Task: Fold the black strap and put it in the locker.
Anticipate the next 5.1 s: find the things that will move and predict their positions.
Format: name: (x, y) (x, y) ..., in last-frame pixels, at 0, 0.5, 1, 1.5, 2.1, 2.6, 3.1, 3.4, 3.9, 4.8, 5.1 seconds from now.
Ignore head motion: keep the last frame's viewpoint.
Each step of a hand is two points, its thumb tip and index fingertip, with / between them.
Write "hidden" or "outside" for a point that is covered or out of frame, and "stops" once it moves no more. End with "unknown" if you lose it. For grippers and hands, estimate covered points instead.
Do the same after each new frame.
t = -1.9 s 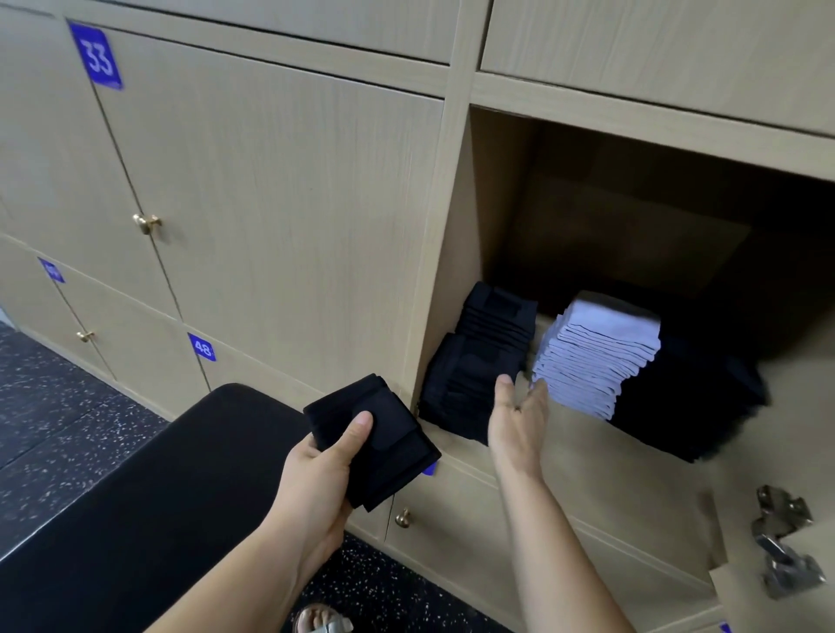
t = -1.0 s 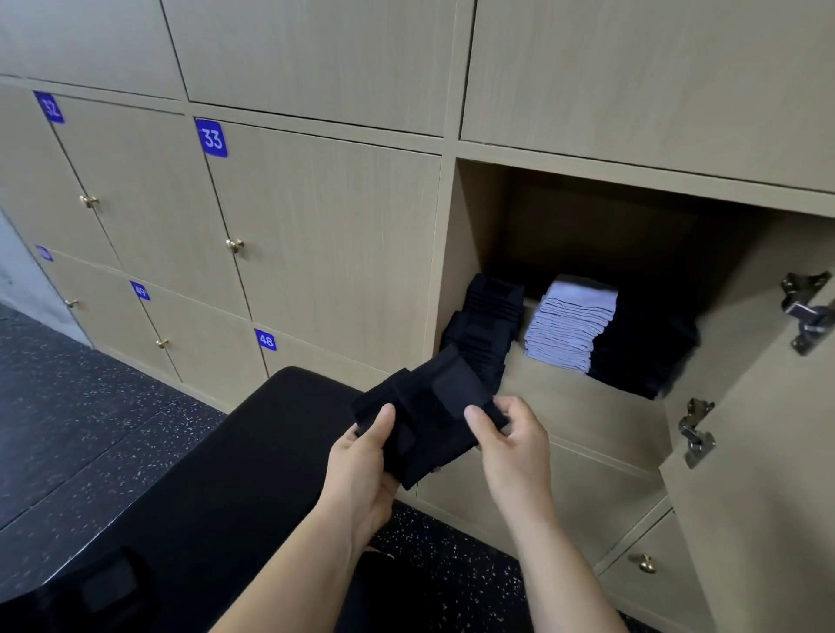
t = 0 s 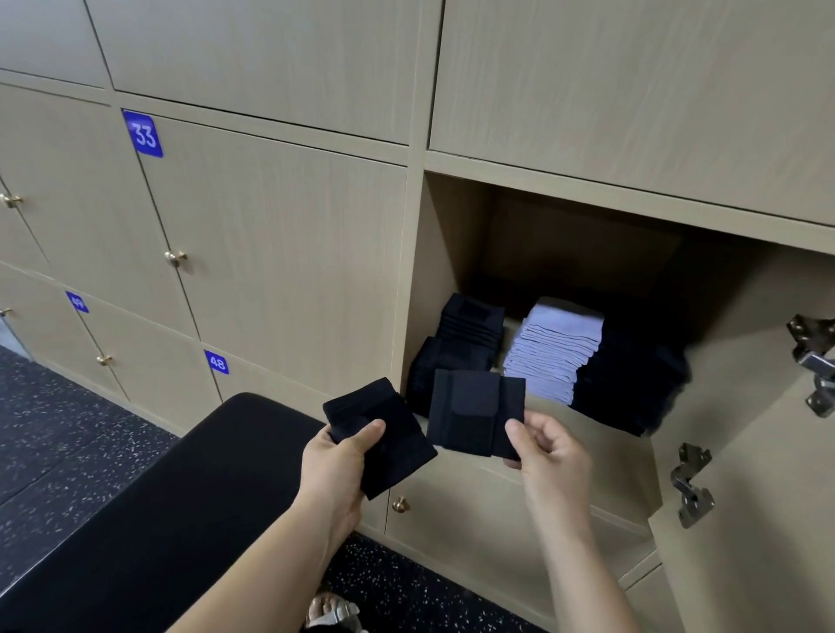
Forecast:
folded black strap: (476, 412) (458, 342) (456, 351) (451, 351) (451, 351) (451, 351) hidden hidden hidden hidden hidden
folded black strap: (378, 436) (370, 406) (371, 404) (369, 405) (419, 463) (440, 473) (467, 346) (456, 342) (458, 349) (455, 356) (455, 349)
stack of folded black straps: (437, 365) (437, 365) (437, 365) (437, 365) (437, 365) (437, 365) (437, 365) (437, 365) (437, 365) (437, 365) (441, 385)
left hand: (384, 424)/(378, 417) (373, 399)/(366, 394) (374, 397)/(368, 391) (373, 398)/(366, 391) (370, 467)/(369, 438) (386, 479)/(394, 442) (414, 379)/(409, 346) (412, 394)/(408, 362) (421, 396)/(418, 356) (444, 430)/(414, 395) (467, 480)/(439, 431)
right hand: (511, 423)/(508, 417) (476, 351)/(483, 347) (478, 357)/(490, 352) (471, 369)/(490, 359) (446, 450)/(460, 479) (477, 475)/(476, 493) (500, 349)/(498, 345) (480, 339)/(479, 336) (470, 363)/(495, 354) (498, 377)/(500, 357) (465, 366)/(462, 356)

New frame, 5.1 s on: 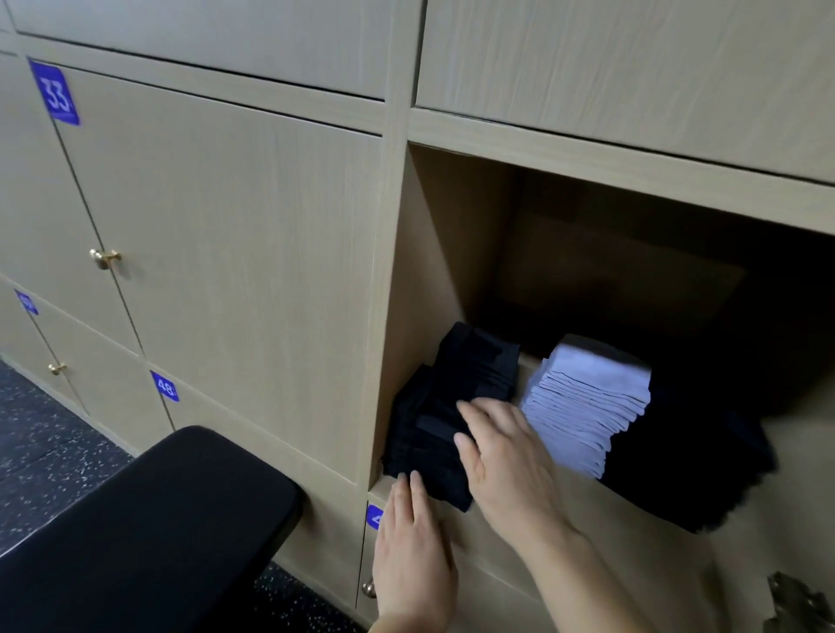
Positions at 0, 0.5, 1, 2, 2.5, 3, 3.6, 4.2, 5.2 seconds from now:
folded black strap: (450, 405) (457, 389) (463, 379) stops
stack of folded black straps: (428, 453) (432, 436) (438, 424) (450, 415) stops
left hand: (456, 584)/(424, 506) (452, 526)/(433, 476) (459, 521)/(435, 466) (290, 508)/(285, 442) unknown
right hand: (462, 432)/(460, 413) (460, 420)/(455, 405) (469, 399)/(463, 372) (389, 474)/(396, 423) outside outside outside outside outside

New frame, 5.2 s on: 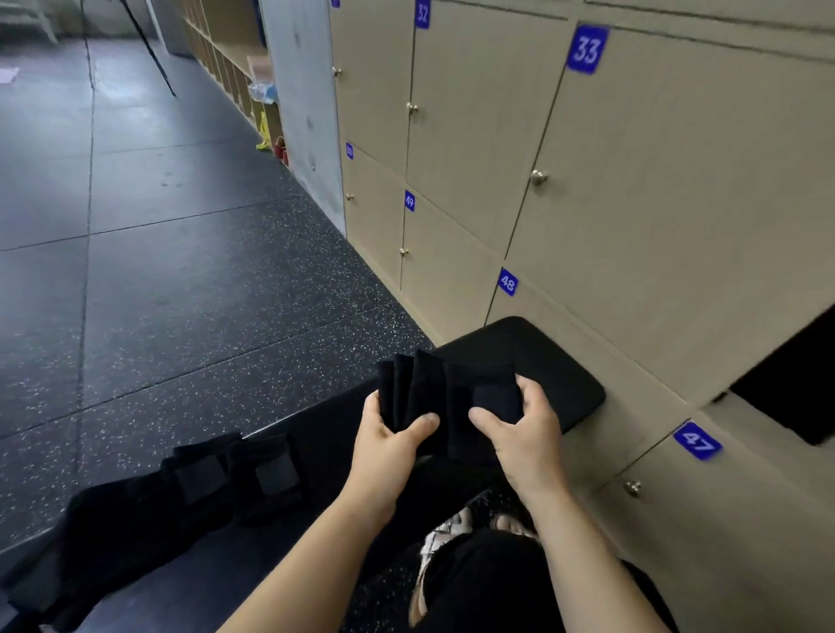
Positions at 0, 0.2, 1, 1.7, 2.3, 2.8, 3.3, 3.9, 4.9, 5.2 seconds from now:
folded black strap: (483, 410) (572, 433) outside outside outside outside outside stops
folded black strap: (427, 394) (513, 405) (790, 499) (807, 465) (813, 467) (808, 461) outside outside outside outside
folded black strap: (403, 389) (494, 397) (767, 471) (776, 426) (782, 426) (778, 420) (806, 426) outside outside outside
folded black strap: (386, 389) (474, 399) (753, 470) (764, 419) (772, 422) (767, 417) (793, 421) outside outside outside
left hand: (439, 419)/(418, 395) (537, 424)/(524, 411) outside/(833, 508) outside/(804, 456) outside/(814, 463) outside/(800, 460) outside outside outside outside
right hand: (471, 412)/(492, 378) (565, 438)/(590, 397) outside outside outside outside outside outside outside outside

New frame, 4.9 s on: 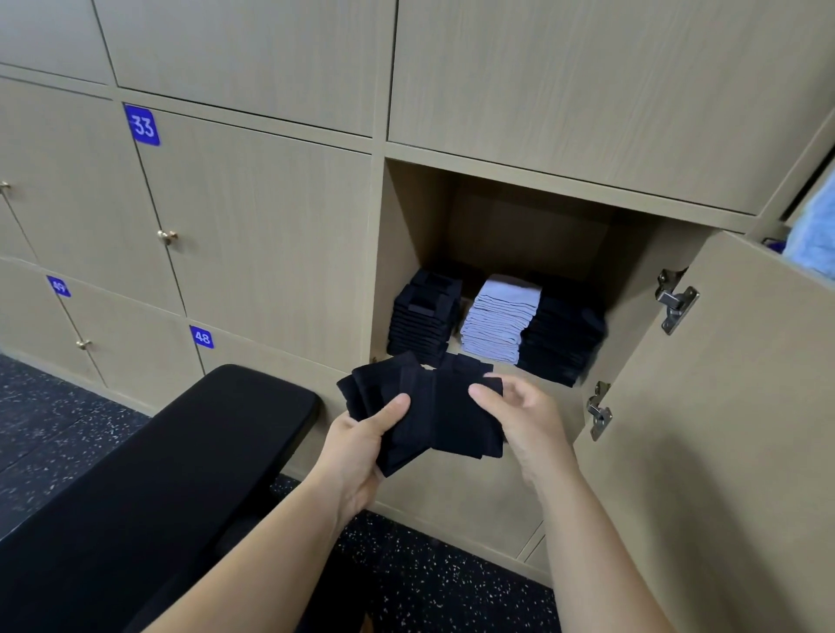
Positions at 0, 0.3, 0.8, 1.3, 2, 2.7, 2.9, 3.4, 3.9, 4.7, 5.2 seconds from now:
folded black strap: (453, 411) (455, 413) (493, 376) (468, 370) (467, 373) (468, 365) (468, 365) (468, 365) (468, 365) hidden hidden
folded black strap: (385, 398) (394, 399) (410, 377) (401, 378) (410, 376) (421, 393) (436, 396) (430, 421) (469, 396) (468, 364) (467, 367)
folded black strap: (352, 395) (363, 399) (371, 367) (367, 373) (376, 368) (379, 384) (380, 391) (366, 393) (397, 400) (408, 381) (414, 376)
left hand: (411, 401)/(411, 397) (415, 397)/(416, 399) (408, 365)/(406, 377) (400, 374)/(403, 386) (410, 367)/(409, 383) (414, 379)/(423, 395) (388, 375)/(413, 391) (401, 402)/(400, 400) (408, 385)/(410, 394) (414, 366)/(408, 394) (421, 361)/(414, 382)
right hand: (470, 389)/(477, 378) (489, 420)/(485, 421) (516, 386)/(516, 385) (490, 373)/(490, 369) (486, 376)/(494, 370) (433, 398)/(437, 399) (454, 406)/(455, 404) (440, 403)/(442, 396) (500, 404)/(498, 400) (492, 367)/(491, 366) (485, 372)/(493, 368)

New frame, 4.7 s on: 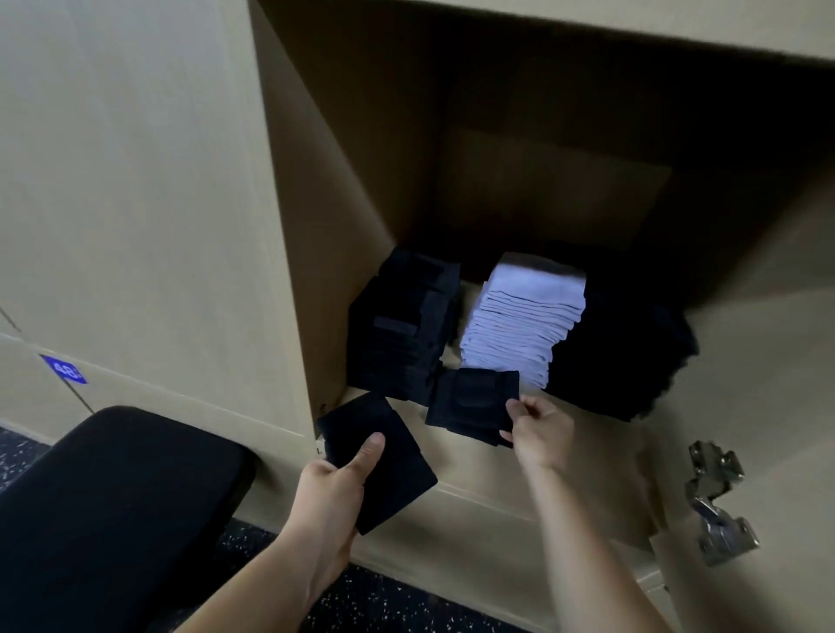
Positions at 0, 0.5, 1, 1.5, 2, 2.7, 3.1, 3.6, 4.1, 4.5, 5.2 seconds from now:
folded black strap: (474, 402) (472, 405) (490, 417) (490, 417) hidden hidden hidden hidden hidden hidden hidden
folded black strap: (376, 459) (386, 448) (416, 438) (466, 485) (496, 376) (473, 401) stops
left hand: (384, 431)/(378, 472) (396, 423)/(387, 449) (423, 419)/(419, 427) (409, 487)/(401, 457) (417, 407)/(414, 373) (427, 432)/(424, 390) (428, 436)/(426, 389) (386, 464)/(367, 411) unknown
right hand: (512, 403)/(509, 402) (500, 410)/(511, 401) (445, 458)/(442, 454) (516, 495)/(514, 490) (538, 389)/(536, 384) (503, 399)/(513, 393) (500, 418)/(507, 408) (478, 445)/(494, 425) outside unknown

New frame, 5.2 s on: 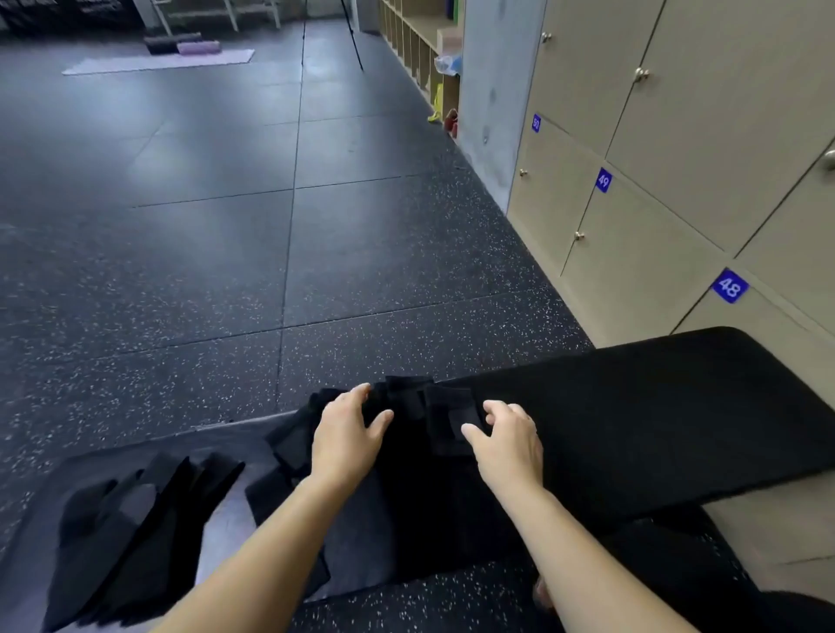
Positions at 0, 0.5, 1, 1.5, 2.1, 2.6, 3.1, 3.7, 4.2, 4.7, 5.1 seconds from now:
folded black strap: (451, 419) (451, 419) (453, 416) (575, 384) outside outside outside outside outside outside outside
bunch of folded black straps: (402, 405) (402, 405) (406, 395) (482, 366) outside outside outside outside outside outside outside
left hand: (389, 412)/(365, 385) (409, 410)/(344, 384) (422, 404)/(402, 399) (511, 383)/(494, 369) outside outside outside outside outside outside outside
right hand: (468, 420)/(485, 400) (450, 416)/(476, 406) (454, 419)/(481, 412) (586, 383)/(593, 377) outside outside outside outside outside outside outside

